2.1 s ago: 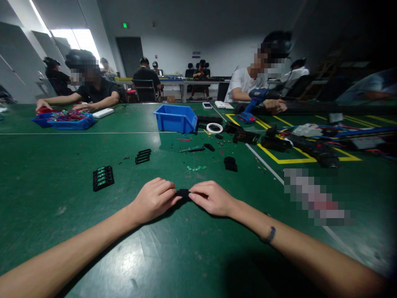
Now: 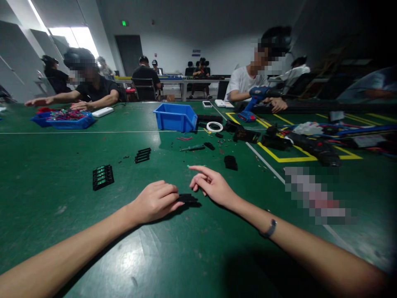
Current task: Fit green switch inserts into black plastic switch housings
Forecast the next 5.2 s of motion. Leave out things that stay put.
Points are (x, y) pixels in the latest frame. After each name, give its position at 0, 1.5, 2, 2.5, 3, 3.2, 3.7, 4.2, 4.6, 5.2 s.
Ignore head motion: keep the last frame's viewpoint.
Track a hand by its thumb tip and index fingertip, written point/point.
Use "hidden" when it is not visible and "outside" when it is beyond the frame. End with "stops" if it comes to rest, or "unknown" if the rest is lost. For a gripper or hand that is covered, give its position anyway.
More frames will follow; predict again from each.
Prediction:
black switch housing with green insert: (185, 199) (183, 193) (183, 193) (183, 192) (183, 192) (183, 192) (183, 192) (183, 191) (184, 191) (185, 194)
left hand: (179, 204)/(179, 199) (178, 198)/(177, 194) (178, 199)/(177, 195) (178, 199)/(177, 195) (178, 199)/(176, 196) (178, 199)/(176, 195) (178, 199)/(176, 195) (178, 196)/(179, 188) (177, 196)/(180, 188) (179, 197)/(177, 192)
right hand: (194, 179)/(188, 169) (190, 196)/(188, 195) (190, 197)/(189, 196) (190, 196)/(188, 195) (189, 197)/(188, 196) (190, 195)/(188, 195) (188, 197)/(187, 195) (189, 192)/(192, 199) (189, 190)/(194, 200) (190, 189)/(196, 202)

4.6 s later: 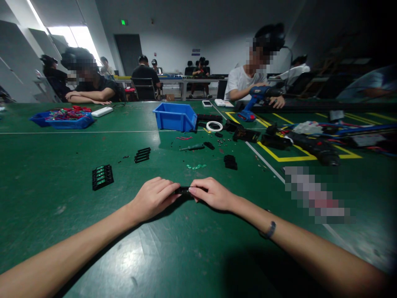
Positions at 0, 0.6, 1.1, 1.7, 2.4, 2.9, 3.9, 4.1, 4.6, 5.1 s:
black switch housing with green insert: (184, 190) (185, 193) (186, 197) (188, 195) (179, 196) (179, 198) (98, 192) (100, 190) stops
left hand: (177, 196)/(180, 188) (178, 197)/(177, 192) (179, 201)/(180, 193) (181, 204)/(181, 197) (179, 202)/(178, 194) (180, 205)/(178, 199) (99, 194)/(103, 191) (100, 192)/(105, 187) stops
right hand: (189, 190)/(194, 199) (190, 189)/(195, 202) (191, 187)/(197, 203) (191, 184)/(199, 201) (182, 187)/(191, 207) (182, 189)/(190, 212) (176, 198)/(180, 213) (177, 199)/(180, 214) (177, 201)/(183, 215) (177, 200)/(184, 216)

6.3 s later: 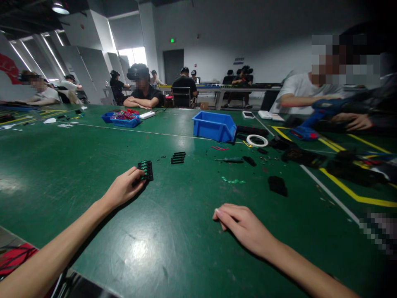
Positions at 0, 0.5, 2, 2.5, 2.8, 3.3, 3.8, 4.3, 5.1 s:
black plastic switch housing: hidden hidden hidden hidden hidden (280, 186) (246, 200) (231, 215) (231, 215)
small green switch insert: hidden hidden hidden (230, 200) (223, 192) (219, 186) (200, 164) (203, 166) (204, 168)
left hand: (145, 182)/(146, 177) (144, 182)/(146, 179) (224, 200)/(227, 191) (232, 211)/(228, 210) (224, 192)/(219, 196) (221, 187)/(216, 190) (201, 164)/(198, 169) (204, 167)/(200, 171) (205, 168)/(201, 173)
right hand: (216, 211)/(221, 228) (216, 211)/(216, 225) (235, 195)/(233, 195) (232, 202)/(223, 196) (258, 189)/(251, 189) (288, 193)/(285, 193) (254, 204)/(252, 204) (236, 220)/(231, 219) (230, 191)/(222, 179)

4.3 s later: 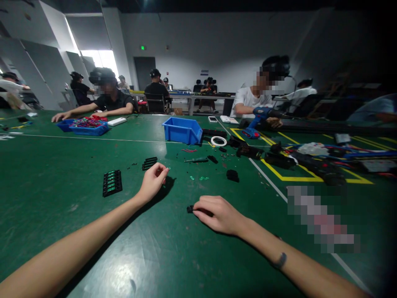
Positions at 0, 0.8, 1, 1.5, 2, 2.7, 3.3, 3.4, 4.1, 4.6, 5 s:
black plastic switch housing: (193, 209) (192, 209) (192, 209) (192, 209) (192, 207) (182, 203) stops
small green switch insert: (169, 169) (170, 170) (170, 170) (170, 171) (172, 171) (173, 173) (174, 182) (174, 184) (175, 197) (176, 194) (177, 194)
left hand: (169, 169)/(167, 174) (171, 171)/(168, 175) (171, 171)/(168, 175) (171, 171)/(169, 176) (172, 171)/(169, 176) (173, 173)/(170, 177) (176, 177)/(174, 180) (177, 178)/(175, 181) (175, 178)/(175, 181) (175, 196)/(178, 192) (176, 199)/(177, 197)
right hand: (197, 213)/(194, 213) (191, 188)/(185, 178) (187, 193)/(181, 179) (196, 192)/(192, 187) (190, 212)/(186, 206) (189, 208)/(188, 205) (191, 201)/(187, 195) (193, 198)/(187, 191) (198, 195)/(188, 189) stops

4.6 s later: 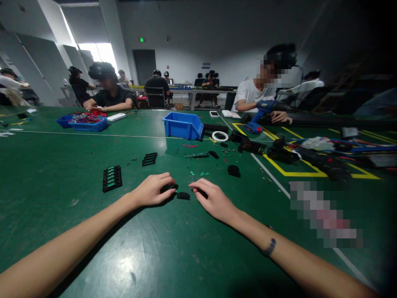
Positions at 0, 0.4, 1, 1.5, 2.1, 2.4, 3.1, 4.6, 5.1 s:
black plastic switch housing: (183, 196) (183, 196) (183, 196) (183, 195) (187, 196) (187, 197) (187, 198) (184, 184) (184, 185)
small green switch insert: (176, 190) (177, 189) (178, 188) (179, 189) (187, 194) (187, 194) (187, 195) (197, 178) (195, 183)
left hand: (175, 191)/(177, 187) (176, 194)/(177, 192) (177, 189)/(177, 187) (177, 189)/(177, 187) (184, 197)/(185, 194) (184, 198)/(185, 194) (184, 199)/(185, 194) (181, 186)/(184, 185) (183, 185)/(184, 185)
right hand: (197, 191)/(188, 187) (197, 191)/(188, 188) (191, 198)/(187, 191) (190, 199)/(186, 195) (190, 199)/(186, 193) (190, 199)/(186, 195) (191, 199)/(187, 196) (198, 178)/(197, 181) (197, 182)/(197, 185)

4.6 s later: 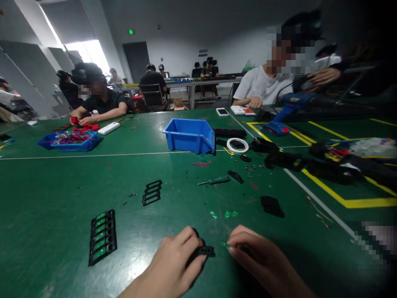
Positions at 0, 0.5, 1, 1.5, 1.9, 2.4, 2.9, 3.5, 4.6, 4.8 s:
black plastic switch housing: (205, 251) (205, 254) (205, 248) (208, 251) (209, 255) (209, 256) (210, 259) stops
small green switch insert: (227, 245) (225, 257) (213, 248) (213, 245) (213, 246) (214, 250) (213, 250) (213, 258) stops
left hand: (203, 260)/(205, 256) (205, 261)/(206, 254) (208, 256)/(209, 252) (207, 257)/(210, 253) (206, 260)/(211, 254) (208, 264)/(210, 256) (211, 268)/(211, 251) (211, 267)/(214, 254) (210, 267)/(212, 259) (210, 267)/(212, 258)
right hand: (230, 249)/(229, 253) (230, 259)/(230, 263) (221, 253)/(217, 252) (218, 249)/(215, 249) (221, 252)/(219, 251) (221, 254)/(218, 253) (221, 256)/(217, 253) (222, 265)/(215, 261) (220, 264)/(212, 257) (220, 264)/(212, 257)

